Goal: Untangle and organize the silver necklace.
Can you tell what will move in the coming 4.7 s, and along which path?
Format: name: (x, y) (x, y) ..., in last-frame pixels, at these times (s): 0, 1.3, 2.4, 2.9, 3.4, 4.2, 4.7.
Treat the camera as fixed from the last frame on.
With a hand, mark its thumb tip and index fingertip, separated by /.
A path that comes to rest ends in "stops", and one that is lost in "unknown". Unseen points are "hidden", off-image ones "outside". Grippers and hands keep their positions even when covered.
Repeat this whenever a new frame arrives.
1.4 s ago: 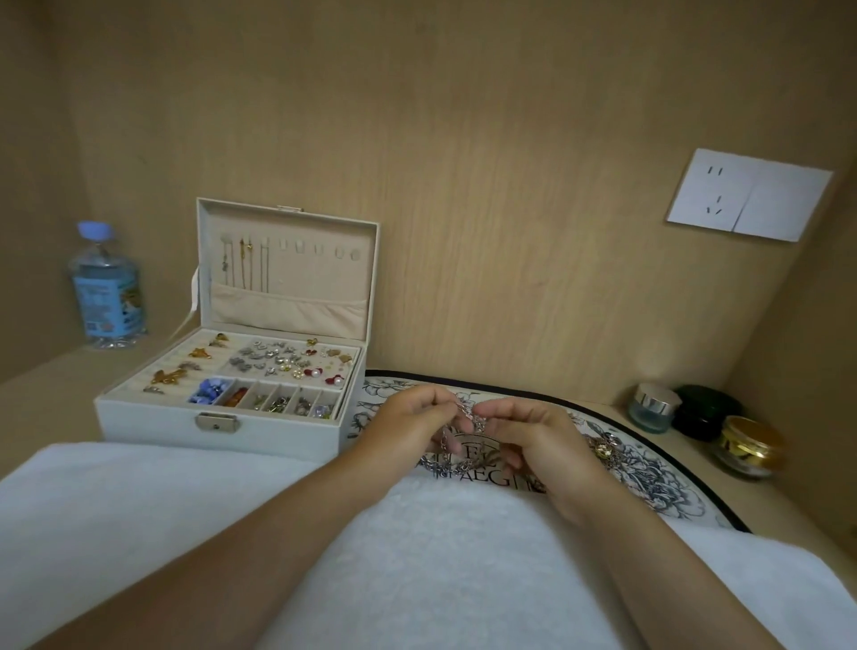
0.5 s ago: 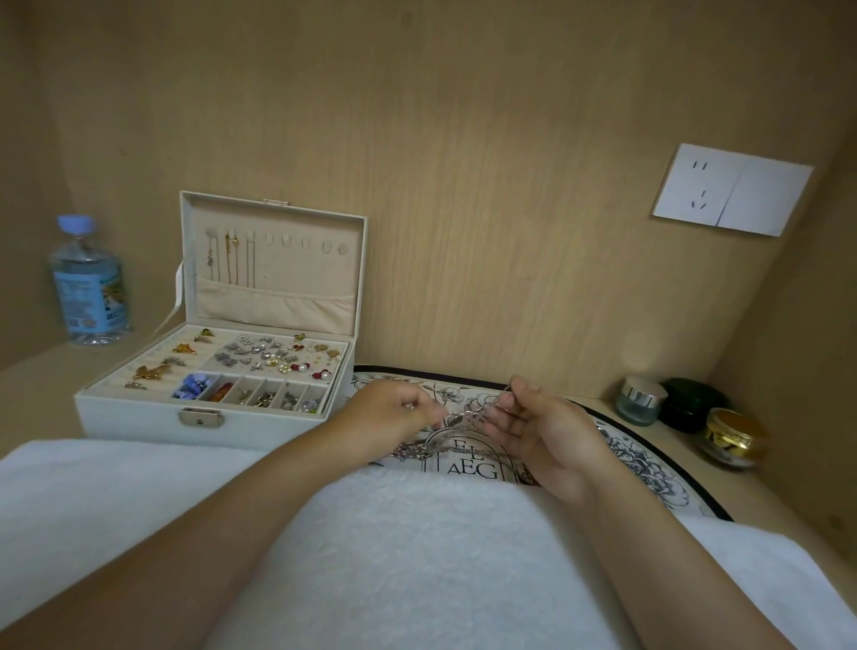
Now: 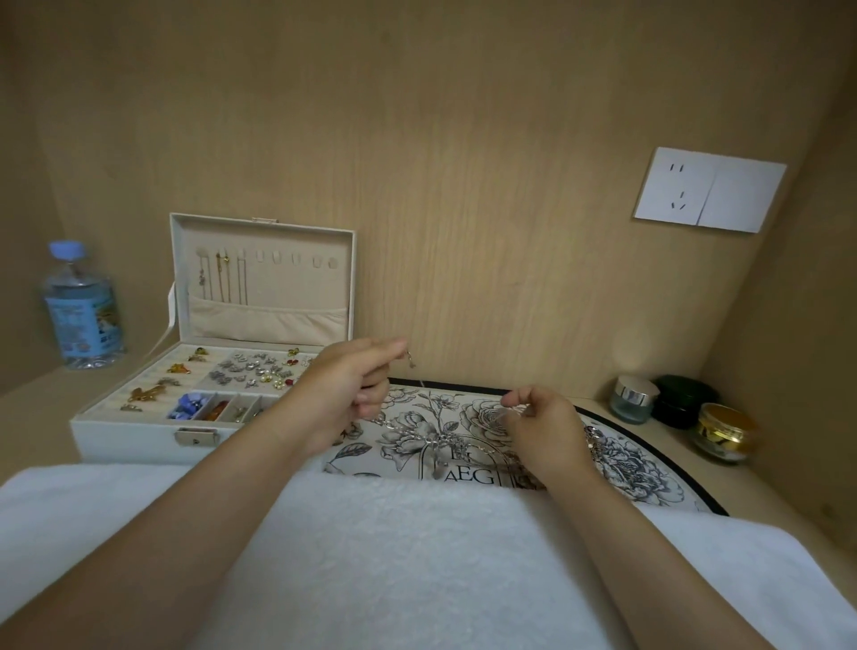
thin silver necklace: (431, 399) (501, 401) (521, 401) (474, 398) (481, 412) (474, 406) (441, 438)
chunky silver link chain: (351, 432) hidden hidden (461, 406) (474, 414) (469, 407) (422, 431)
left hand: (402, 346)/(404, 363) (385, 383)/(396, 365) (457, 421)/(463, 420) (474, 371)/(476, 400) (470, 401)/(477, 403) (470, 395)/(482, 391) (439, 436)/(440, 425)
right hand: (506, 414)/(499, 406) (573, 389)/(555, 389) (570, 369)/(560, 375) (479, 399)/(471, 382) (485, 404)/(485, 400) (479, 402)/(480, 397) (446, 431)/(451, 428)

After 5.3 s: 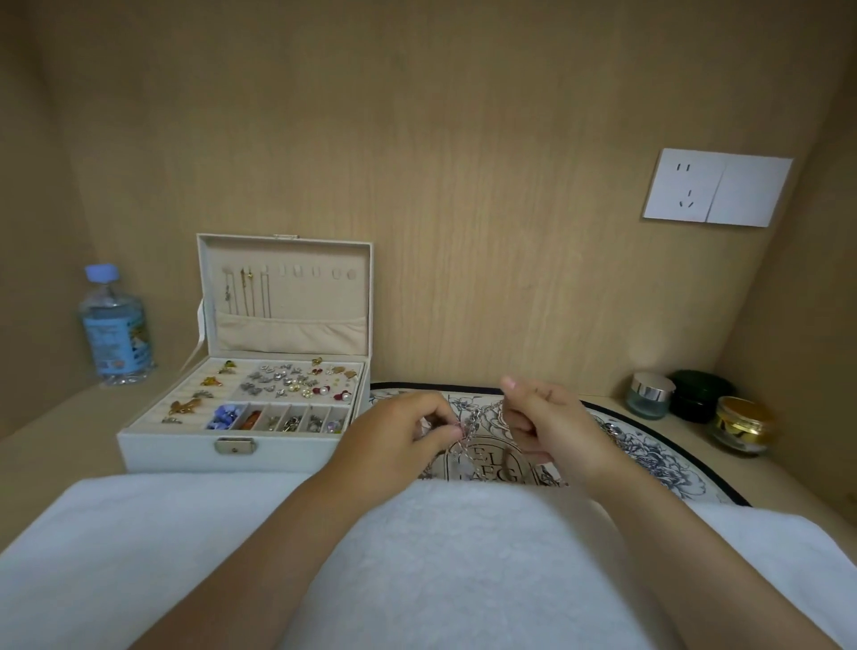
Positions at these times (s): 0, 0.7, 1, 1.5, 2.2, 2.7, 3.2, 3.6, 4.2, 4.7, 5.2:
thin silver necklace: (479, 426) (493, 421) (476, 429) (473, 440) (470, 444) (476, 428) (464, 422) (461, 440) (463, 443) (457, 420) (457, 413)
chunky silver link chain: (431, 437) (394, 400) (424, 412) (448, 460) (450, 458) (446, 433) (444, 447) (448, 461) (441, 467) (426, 469) (424, 465)
left hand: (462, 429)/(457, 430) (408, 393)/(409, 397) (441, 411)/(441, 413) (452, 423)/(453, 429) (460, 434)/(464, 435) (468, 432)/(478, 436) (455, 411)/(465, 420) (460, 429)/(461, 430) (461, 414)/(460, 441) (435, 391)/(439, 417) (441, 390)/(445, 412)
right hand: (495, 384)/(528, 413) (551, 423)/(556, 431) (520, 458)/(492, 429) (475, 432)/(472, 429) (476, 441)/(478, 437) (481, 422)/(479, 430) (470, 418)/(465, 423) (460, 436)/(457, 428) (469, 441)/(467, 444) (474, 421)/(464, 423) (466, 422)/(464, 424)

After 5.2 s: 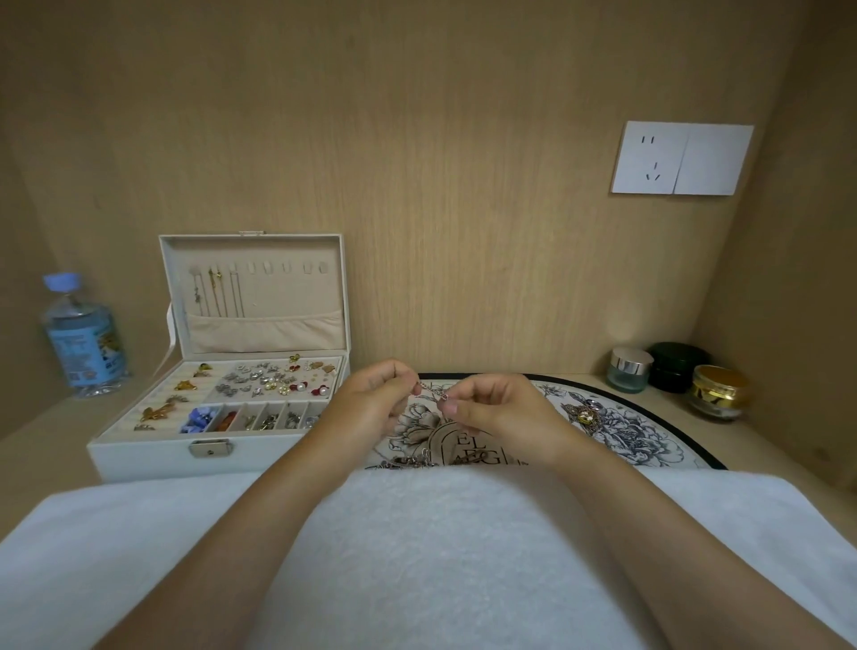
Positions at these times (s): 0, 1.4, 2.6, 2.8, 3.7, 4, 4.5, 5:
thin silver necklace: (433, 399) (440, 411) (445, 413) (447, 408) (425, 413) (428, 381) (450, 401) (458, 419)
left hand: (415, 378)/(420, 398) (441, 409)/(441, 403) (428, 393)/(439, 415) (435, 391)/(441, 401) (416, 369)/(428, 386) (367, 337)/(374, 349) (405, 360)/(400, 385) (422, 365)/(423, 340)
right hand: (443, 407)/(440, 410) (444, 402)/(442, 417) (452, 393)/(453, 404) (457, 394)/(459, 404) (425, 423)/(415, 414) (453, 401)/(456, 406) (494, 363)/(488, 397) (497, 389)/(491, 375)

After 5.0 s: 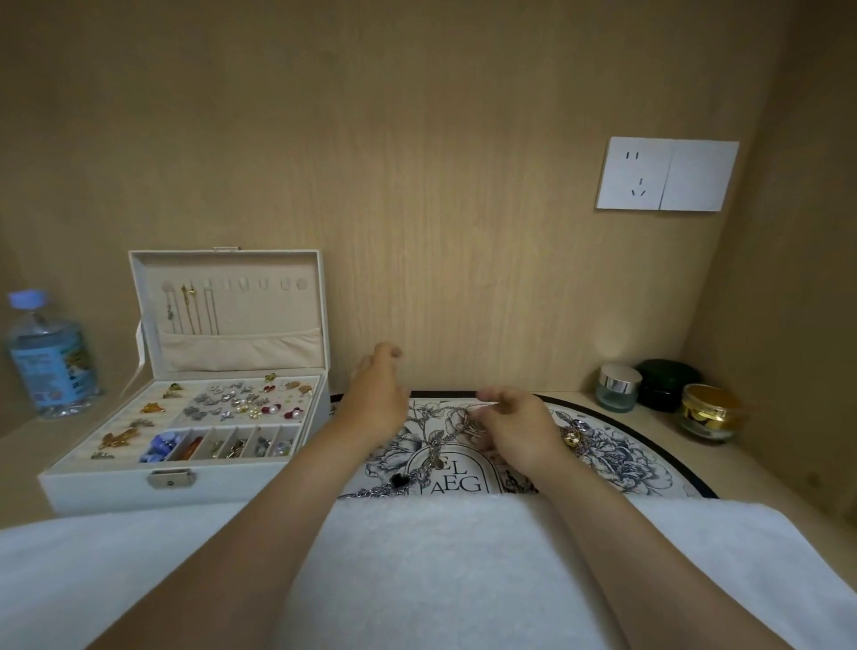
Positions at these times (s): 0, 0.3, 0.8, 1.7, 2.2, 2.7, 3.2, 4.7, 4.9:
thin silver necklace: (439, 442) (434, 449) (421, 443) (447, 419) (450, 456) (430, 468) (439, 451) (434, 409) (440, 426)
chunky silver link chain: (394, 482) hidden hidden (367, 467) (381, 454) (395, 441) (407, 430) hidden hidden
left hand: (402, 385)/(404, 359) (426, 469)/(418, 469) (377, 455)/(399, 441) (370, 411)/(387, 416) (364, 392)/(369, 409) (374, 384)/(376, 395) (409, 433)/(416, 430) (390, 384)/(392, 390) (382, 423)/(397, 404)
right hand: (479, 411)/(474, 395) (467, 442)/(441, 428) (452, 444)/(429, 430) (495, 377)/(487, 395) (523, 430)/(521, 428) (450, 464)/(457, 471) (471, 449)/(460, 445) (479, 404)/(480, 424) (485, 416)/(485, 421)

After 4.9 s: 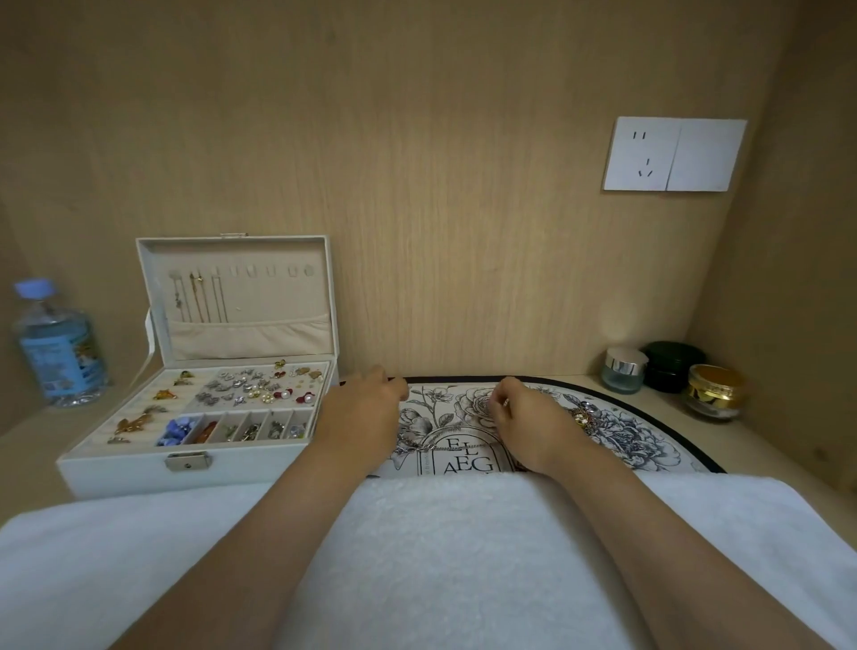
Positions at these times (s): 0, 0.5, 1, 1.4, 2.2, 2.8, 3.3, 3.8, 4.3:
thin silver necklace: (450, 409) (439, 437) (412, 397) (430, 413) (443, 421) (435, 409) (447, 422) (430, 386) (505, 395)
chunky silver link chain: hidden hidden (338, 439) (365, 432) (410, 423) (335, 329) (355, 339) (375, 348) (362, 354)
left hand: (393, 406)/(407, 388) (420, 428)/(421, 441) (374, 339)/(384, 352) (367, 365)/(367, 367) (405, 384)/(413, 393) (324, 326)/(326, 325) (411, 415)/(429, 409) (364, 341)/(378, 346) (354, 347)/(354, 349)
right hand: (495, 398)/(494, 403) (449, 438)/(452, 445) (503, 359)/(514, 388) (539, 391)/(549, 404) (470, 382)/(467, 397) (520, 397)/(531, 421) (462, 421)/(454, 418) (509, 365)/(500, 380) (515, 358)/(508, 374)

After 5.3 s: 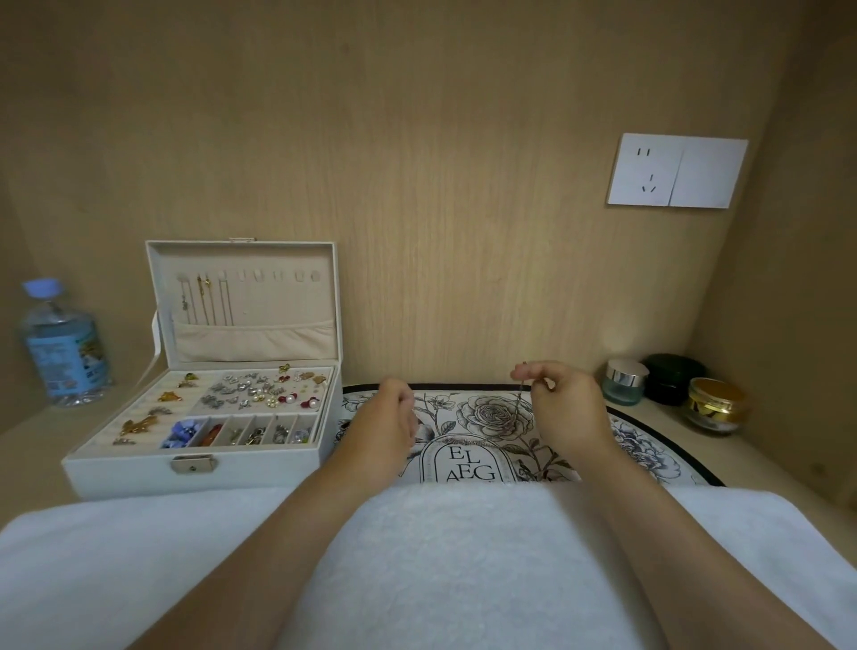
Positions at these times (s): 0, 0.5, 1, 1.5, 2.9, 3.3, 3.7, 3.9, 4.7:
thin silver necklace: (517, 402) (513, 421) (471, 431) (469, 409) (457, 428) (454, 424) (453, 416) (451, 416) (463, 405)
left hand: (407, 401)/(414, 412) (370, 415)/(390, 395) (417, 429)/(426, 436) (452, 409)/(452, 408) (455, 427)/(460, 437) (439, 408)/(455, 413) (437, 406)/(443, 415) (415, 407)/(422, 413) (446, 396)/(456, 392)
right hand: (543, 382)/(516, 374) (531, 422)/(511, 403) (478, 421)/(485, 430) (484, 389)/(488, 405) (459, 415)/(459, 425) (464, 412)/(465, 422) (462, 403)/(463, 418) (462, 390)/(465, 413) (472, 388)/(472, 404)

